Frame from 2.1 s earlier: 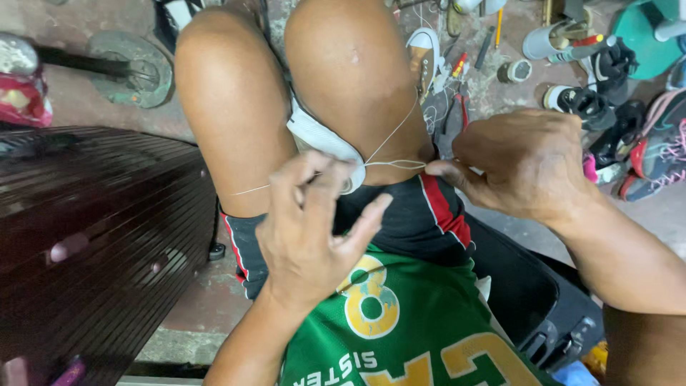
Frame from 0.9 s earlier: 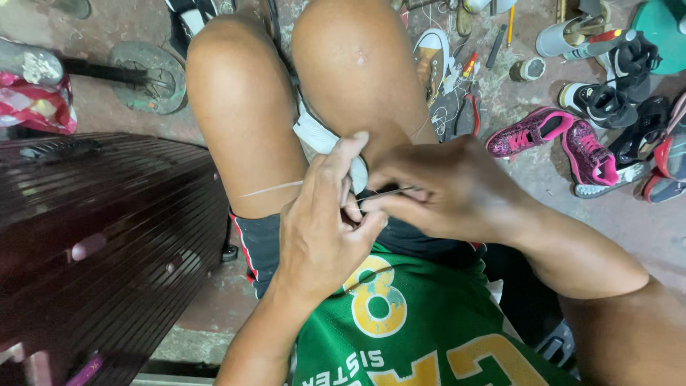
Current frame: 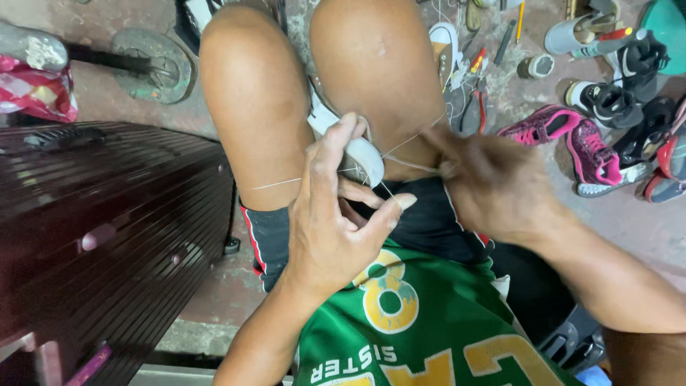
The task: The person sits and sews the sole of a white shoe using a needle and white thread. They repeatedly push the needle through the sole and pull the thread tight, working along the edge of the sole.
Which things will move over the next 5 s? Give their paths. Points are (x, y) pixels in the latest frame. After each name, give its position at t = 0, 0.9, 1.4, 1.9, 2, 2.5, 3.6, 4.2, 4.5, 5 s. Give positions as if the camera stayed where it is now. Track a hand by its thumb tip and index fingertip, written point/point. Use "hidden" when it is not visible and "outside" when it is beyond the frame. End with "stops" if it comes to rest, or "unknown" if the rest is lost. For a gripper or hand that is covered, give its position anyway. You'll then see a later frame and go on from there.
tan canvas sneaker with white sole: (339, 135) (339, 126) (336, 131) (344, 133) (342, 136) (340, 131) (339, 130) (343, 125) (347, 121) (348, 126)
sewing awl needle with handle: (442, 169) (396, 161) (391, 163) (405, 163) (431, 159) (420, 155) (609, 87) (456, 125) (475, 106) (447, 134)
white thread: (386, 161) (347, 168) (308, 182) (308, 173) (324, 167) (392, 159) (402, 141) (394, 140) (404, 134) (358, 148)
left hand: (405, 201)/(345, 118) (342, 178)/(321, 176) (240, 209)/(219, 238) (226, 184)/(195, 175) (261, 185)/(233, 163) (355, 162)/(333, 189) (353, 172)/(339, 155) (368, 161)/(321, 169) (371, 157)/(314, 176) (398, 175)/(334, 154)
right hand: (458, 164)/(441, 126) (367, 180)/(359, 137) (361, 174)/(357, 143) (373, 194)/(381, 112) (409, 203)/(407, 115) (376, 194)/(379, 127) (564, 79)/(578, 26) (418, 137)/(430, 134) (451, 118)/(452, 141) (435, 89)/(436, 118)

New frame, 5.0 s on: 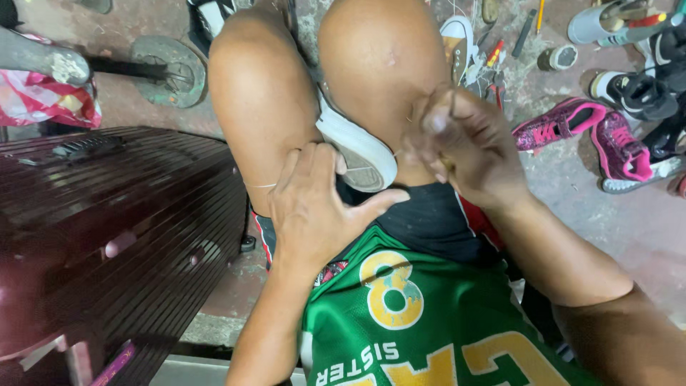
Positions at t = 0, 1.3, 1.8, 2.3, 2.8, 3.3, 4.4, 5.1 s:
tan canvas sneaker with white sole: (352, 144) (349, 98) (354, 94) (349, 98) (354, 83) (348, 79) (334, 79) (327, 101)
sewing awl needle with handle: (446, 159) (517, 102) (480, 164) (438, 161) (448, 140) (468, 126) (467, 102) (460, 132)
white thread: (359, 169) (343, 156) (283, 163) (429, 131) (435, 124) (381, 144) (266, 165) (343, 176)
left hand: (401, 192)/(337, 173) (208, 164)/(213, 164) (411, 161)/(354, 157) (402, 167)/(352, 158) (418, 163)/(364, 142) (415, 157)/(362, 135) (403, 163)/(368, 122) (319, 199)/(315, 195)
right hand: (433, 116)/(436, 142) (569, 85)/(530, 91) (456, 165)/(434, 144) (434, 167)/(416, 143) (459, 158)/(435, 134) (442, 132)/(426, 125) (434, 120)/(457, 114) (437, 140)/(435, 137)

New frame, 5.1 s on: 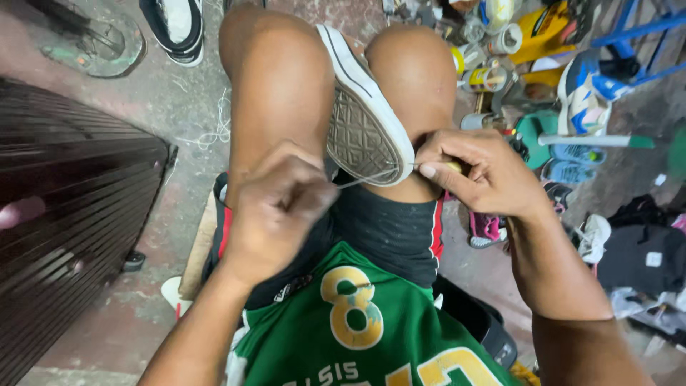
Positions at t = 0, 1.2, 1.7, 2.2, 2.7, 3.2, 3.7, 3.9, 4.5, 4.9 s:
tan canvas sneaker with white sole: (364, 109) (375, 108) (389, 109) (421, 103) (431, 106) (424, 106) (405, 106) (398, 104) (409, 100) (377, 106)
sewing awl needle with handle: (446, 166) (411, 167) (432, 165) (475, 185) (496, 193) (521, 203) (511, 139) (491, 151) (427, 190) (424, 169)
white thread: (359, 180) (386, 165) (389, 166) (441, 170) (442, 163) (453, 185) (437, 159) (424, 163) (430, 134) (374, 171)
left hand: (333, 197)/(320, 195) (382, 169)/(376, 154) (416, 174)/(394, 130) (448, 194)/(456, 164) (432, 187)/(447, 175) (417, 193)/(449, 135) (429, 207)/(443, 135) (427, 208)/(437, 131) (420, 200)/(427, 133) (310, 179)/(323, 195)
right hand: (426, 169)/(424, 167) (423, 182)/(426, 173) (428, 172)/(461, 169) (457, 187)/(488, 190) (429, 213)/(445, 192) (483, 208)/(485, 202) (494, 131)/(510, 131) (566, 120)/(577, 111) (443, 179)/(437, 149) (385, 196)/(404, 144)

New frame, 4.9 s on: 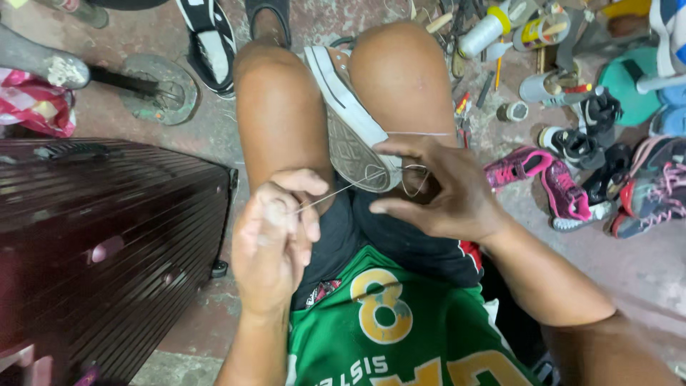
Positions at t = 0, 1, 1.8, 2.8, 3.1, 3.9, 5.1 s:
tan canvas sneaker with white sole: (349, 118) (345, 113) (357, 109) (374, 109) (373, 106) (367, 102) (355, 100)
sewing awl needle with handle: (416, 169) (402, 175) (406, 151) (505, 126) (470, 134) (458, 179) (426, 159)
white thread: (354, 183) (314, 194) (377, 148) (431, 156) (454, 108) (375, 171) (275, 172)
left hand: (280, 205)/(298, 216) (219, 216)/(206, 246) (368, 170)/(335, 200) (383, 174)/(367, 173) (390, 177)/(349, 191) (404, 181)/(357, 173) (408, 176)/(360, 169)
right hand: (382, 202)/(387, 148) (368, 190)/(371, 150) (374, 196)/(382, 116) (486, 141)/(478, 163) (454, 137)/(458, 161) (444, 174)/(429, 156) (424, 174)/(414, 151)

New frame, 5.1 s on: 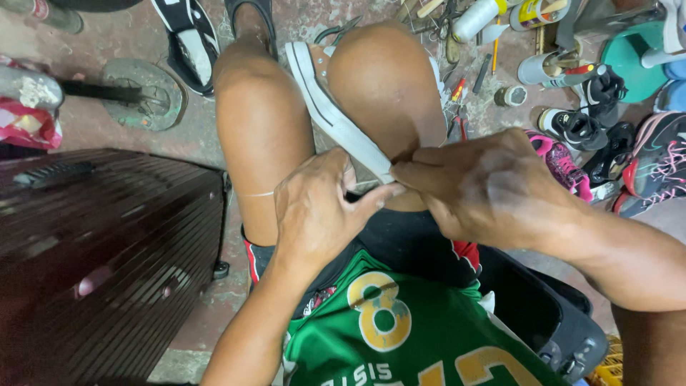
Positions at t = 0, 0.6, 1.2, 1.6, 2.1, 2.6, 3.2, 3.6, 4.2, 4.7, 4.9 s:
tan canvas sneaker with white sole: (334, 118) (332, 128) (320, 135) (313, 135) (306, 151) (306, 151) (316, 134) (329, 129) stops
sewing awl needle with handle: (413, 178) (417, 173) (423, 164) (416, 164) (454, 142) (456, 145) (398, 184) stops
white thread: (257, 195) (365, 182) (359, 186) (353, 187) (296, 196) (317, 216) (285, 195) (297, 201) (340, 207) (344, 206) (331, 211)
left hand: (396, 191)/(346, 185) (393, 190)/(350, 182) (390, 198)/(349, 175) (381, 196)/(333, 187) (281, 207)/(236, 185) (244, 233)/(267, 237) (355, 196)/(347, 180) (373, 206)/(365, 188) (275, 197)/(282, 170) (327, 220)/(312, 199) (283, 224)/(287, 228)
right hand: (411, 193)/(400, 170) (422, 171)/(402, 163) (414, 168)/(404, 162) (407, 172)/(403, 165) (432, 148)/(438, 150) (434, 150)/(437, 150) (412, 192)/(401, 182) (415, 189)/(404, 179) stops

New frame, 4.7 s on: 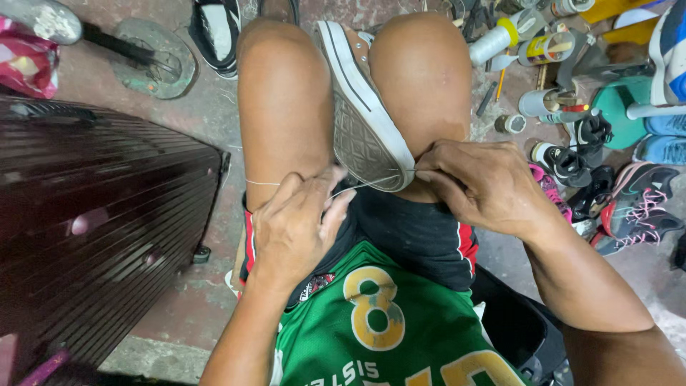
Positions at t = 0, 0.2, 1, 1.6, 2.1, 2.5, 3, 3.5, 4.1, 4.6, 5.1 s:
tan canvas sneaker with white sole: (363, 112) (363, 112) (365, 111) (368, 105) (374, 106) (386, 104) (394, 108) (393, 110) (379, 103) (371, 98) (371, 109)
sewing awl needle with handle: (418, 170) (421, 174) (418, 174) (431, 165) (500, 163) (494, 180) (460, 181) (461, 190) hidden hidden (467, 177)
white thread: (362, 186) (353, 186) (308, 186) (400, 172) (430, 165) (451, 170) (437, 180) (440, 179) (424, 194) (418, 157) (402, 169)
left hand: (343, 198)/(333, 173) (303, 191)/(305, 197) (386, 180)/(382, 170) (390, 169)/(381, 164) (422, 177)/(391, 136) (459, 189)/(458, 165) (431, 198)/(429, 175) (405, 179)/(408, 161) (427, 211)/(433, 129) (431, 208)/(398, 107) (353, 187)/(351, 151)
right hand: (430, 175)/(428, 170) (434, 176)/(427, 168) (430, 181)/(426, 171) (432, 174)/(455, 168) (482, 157)/(520, 167) (479, 176)/(513, 184) (451, 189)/(473, 186) (423, 216)/(440, 154) (427, 183)/(435, 170) (618, 103)/(625, 77) (479, 197)/(459, 141)

